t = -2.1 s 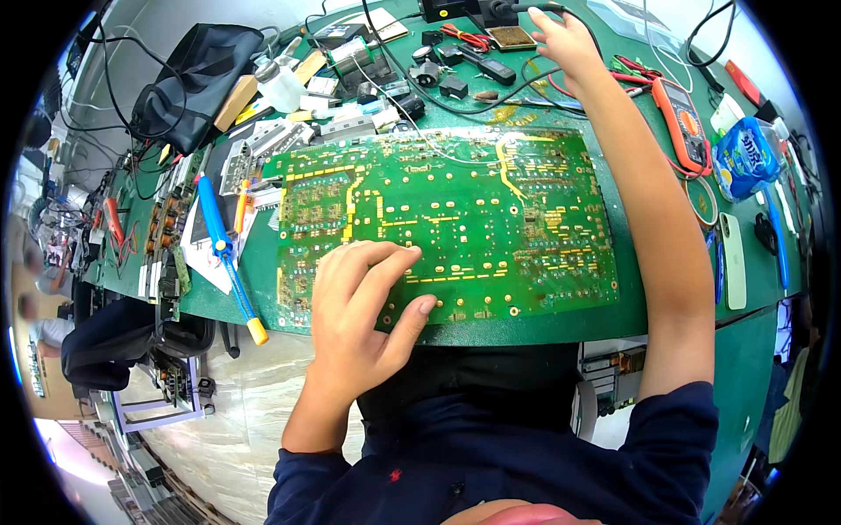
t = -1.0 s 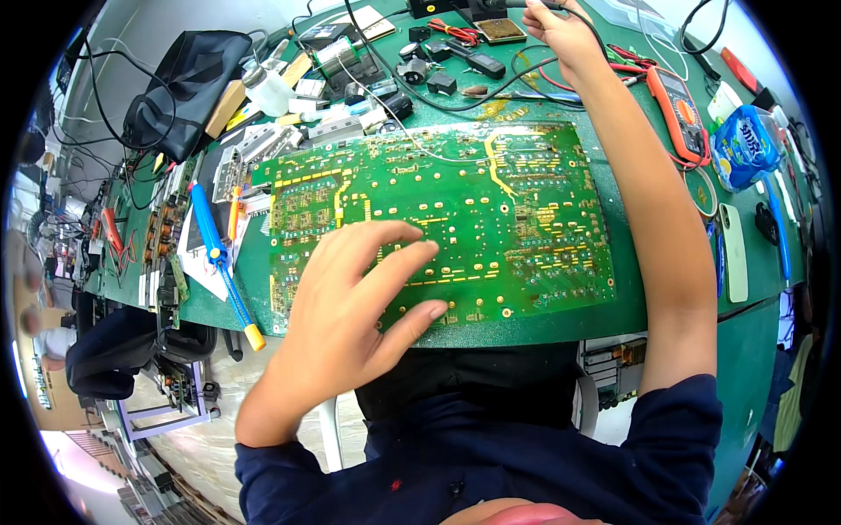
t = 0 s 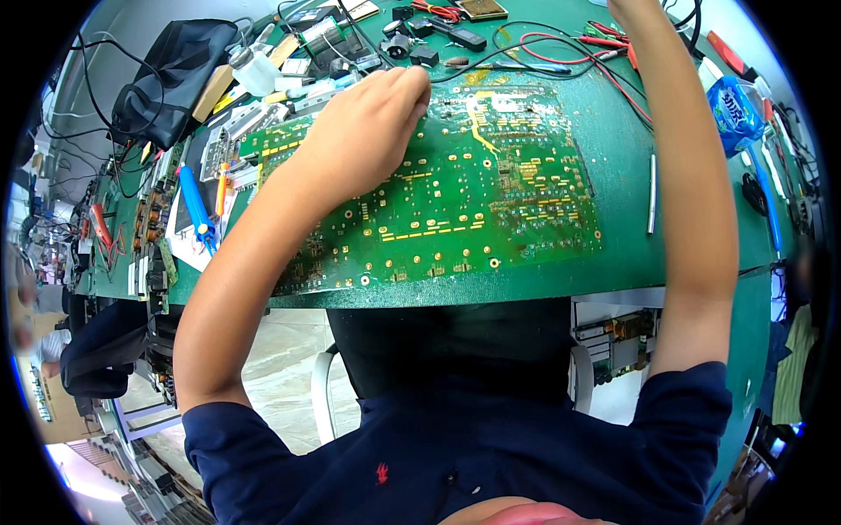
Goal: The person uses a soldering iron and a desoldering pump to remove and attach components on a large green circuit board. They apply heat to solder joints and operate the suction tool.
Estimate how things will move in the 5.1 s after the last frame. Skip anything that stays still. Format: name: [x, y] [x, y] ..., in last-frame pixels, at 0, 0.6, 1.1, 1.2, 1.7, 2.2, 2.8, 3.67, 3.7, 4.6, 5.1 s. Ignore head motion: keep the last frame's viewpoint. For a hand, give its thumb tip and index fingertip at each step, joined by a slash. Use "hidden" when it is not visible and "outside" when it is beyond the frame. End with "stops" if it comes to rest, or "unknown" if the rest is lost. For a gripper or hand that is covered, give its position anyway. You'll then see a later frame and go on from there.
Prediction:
black-handled soldering iron: hidden [669, 44] [618, 57] [603, 59] [627, 90] [620, 98] [608, 93] [612, 92] [613, 92] [592, 88] [592, 89]
silver solder wire: [435, 102] [449, 105] [462, 103] [463, 106] [458, 110] [457, 108] [463, 111] [465, 109] [465, 109] [464, 110] [453, 104]
left hand: [419, 109]/[418, 96] [438, 99]/[439, 93] [443, 108]/[452, 97] [444, 111]/[457, 102] [436, 116]/[443, 108] [436, 112]/[445, 103] [439, 112]/[452, 107] [446, 116]/[455, 104] [447, 115]/[457, 104] [449, 114]/[457, 105] [440, 107]/[438, 96]
right hand: outside [634, 20]/[616, 20] [627, 32]/[603, 36] [620, 36]/[604, 40] [663, 64]/[638, 60] [650, 73]/[628, 74] [633, 70]/[607, 75] [638, 71]/[615, 74] [638, 71]/[616, 75] [615, 64]/[599, 73] [611, 65]/[596, 75]

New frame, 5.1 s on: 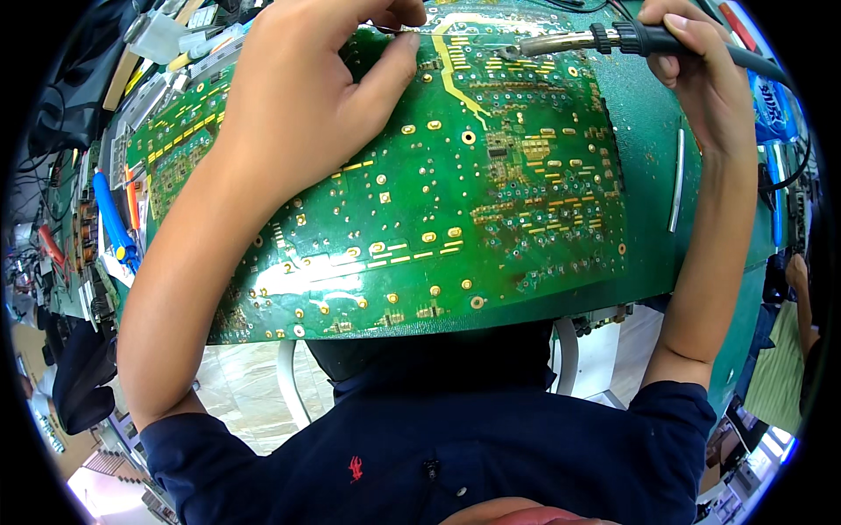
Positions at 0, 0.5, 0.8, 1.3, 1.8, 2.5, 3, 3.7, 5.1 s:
black-handled soldering iron: [640, 38] [635, 37] [631, 38] [635, 38] [637, 37] [639, 42] [634, 37] [621, 39] [629, 42]
silver solder wire: [418, 33] [415, 20] [413, 22] [426, 32] [431, 46] [432, 46] [420, 25] [325, 14] [343, 16]
left hand: [395, 38]/[393, 20] [416, 39]/[402, 8] [410, 36]/[398, 14] [402, 40]/[399, 28] [403, 55]/[402, 47] [401, 54]/[401, 48] [392, 26]/[392, 8] [296, 26]/outside [133, 230]/[113, 221]
right hand: [675, 16]/[648, 22] [662, 16]/[643, 20] [663, 15]/[640, 25] [662, 18]/[643, 25] [666, 15]/[645, 24] [671, 19]/[649, 28] [671, 16]/[648, 25] [649, 18]/[621, 19] [661, 22]/[638, 30]

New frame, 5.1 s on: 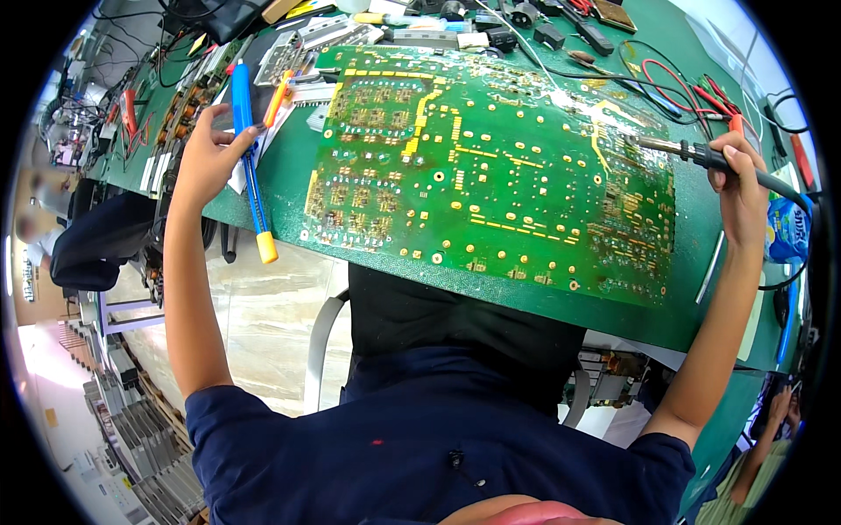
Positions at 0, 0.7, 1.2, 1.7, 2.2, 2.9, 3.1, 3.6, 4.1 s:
black-handled soldering iron: [703, 155] [699, 153] [698, 149] [690, 143] stops
blue desoldering pump: [246, 142] [117, 163] [140, 96] [427, 28] [514, 13] [545, 41] [623, 67] [668, 106] [638, 88]
left hand: [254, 129]/[230, 114] [96, 178]/[119, 125] [72, 210]/[168, 0] [362, 6]/outside outside [593, 35]/outside [667, 79]/outside [726, 145]/[671, 22] [711, 107]/[639, 16]
right hand: [729, 145]/[712, 148] [722, 142]/[707, 147] [721, 139]/[708, 145] [715, 132]/[703, 141] stops

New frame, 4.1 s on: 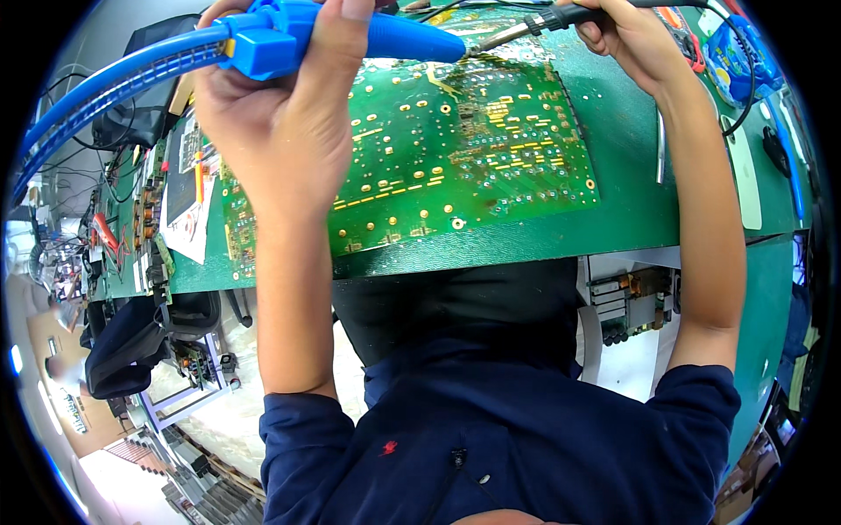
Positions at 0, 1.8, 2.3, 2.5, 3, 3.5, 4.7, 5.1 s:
black-handled soldering iron: [561, 17] hidden hidden hidden [575, 20] [553, 14] [539, 20] [538, 23]
blue desoldering pump: [279, 37] [270, 314] [286, 286] [258, 306] [193, 396] [81, 268] [251, 105] [270, 99]
left hand: outside [285, 303]/[285, 303] [325, 266]/[322, 244] [277, 291]/[282, 271] [216, 413]/[212, 394] [52, 294]/[41, 257] [281, 36]/[246, 27] [299, 33]/[256, 22]

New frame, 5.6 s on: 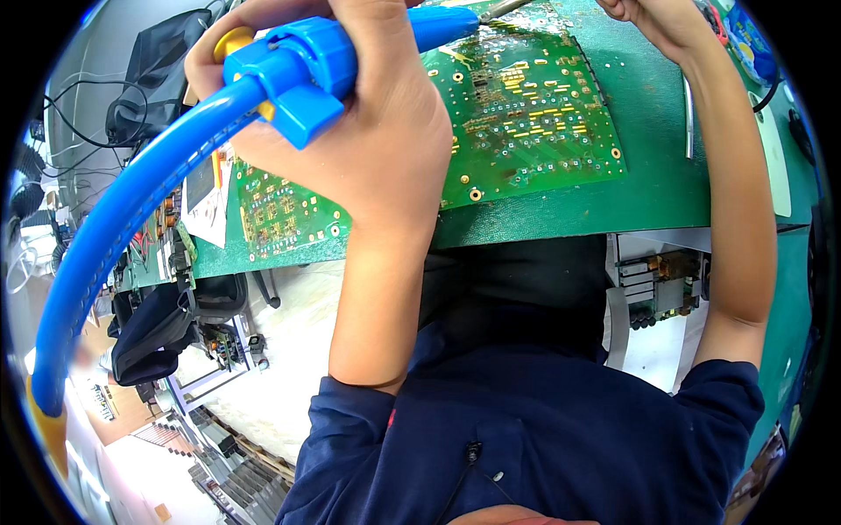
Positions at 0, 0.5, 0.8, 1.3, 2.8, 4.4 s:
black-handled soldering iron: [513, 5] outside outside outside hidden outside
blue desoldering pump: [300, 72] [283, 74] [283, 82] [317, 165] [261, 248] [262, 233]
left hand: outside outside outside/[298, 6] [387, 92]/[307, 66] [246, 269]/[234, 214] [273, 239]/[253, 199]

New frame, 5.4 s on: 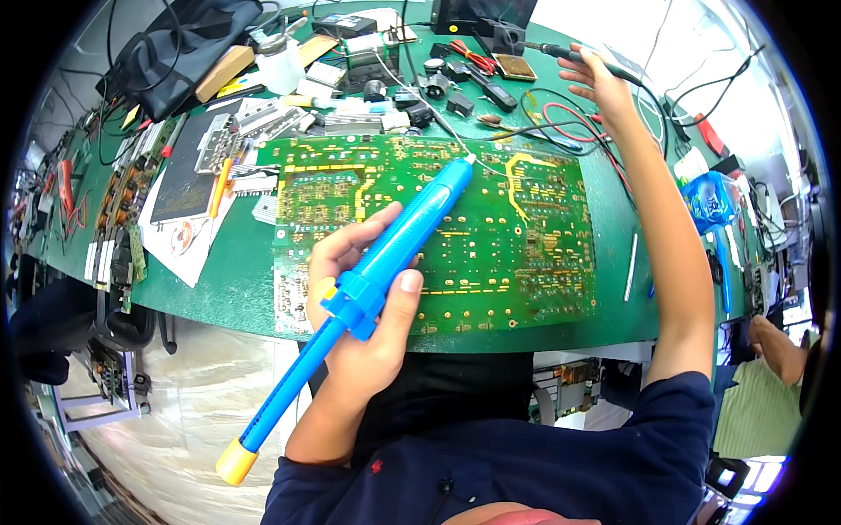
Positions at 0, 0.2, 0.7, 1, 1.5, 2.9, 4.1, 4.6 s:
black-handled soldering iron: [568, 54] [533, 42] [531, 49] [534, 55] [534, 55] [534, 55] hidden hidden
blue desoldering pump: [357, 299] [343, 299] [343, 296] [350, 304] [333, 334] [217, 234] [211, 269] [211, 269]
large green circuit board: [440, 239] [440, 239] [440, 239] [440, 239] [440, 239] [424, 229] [445, 237] [455, 251]
left hand: [408, 275]/[365, 222] [413, 278]/[371, 229] [415, 282]/[373, 232] [414, 272]/[372, 226] [380, 270]/[335, 214] [207, 236]/[226, 180] [463, 326]/[497, 282] [486, 327]/[511, 315]
right hand: [581, 51]/[567, 49] [537, 40]/[533, 35] [519, 44]/[523, 48] [563, 55]/[541, 68] [586, 152]/[576, 136] [578, 204]/[570, 169] [580, 203]/[568, 172] [603, 199]/[584, 175]

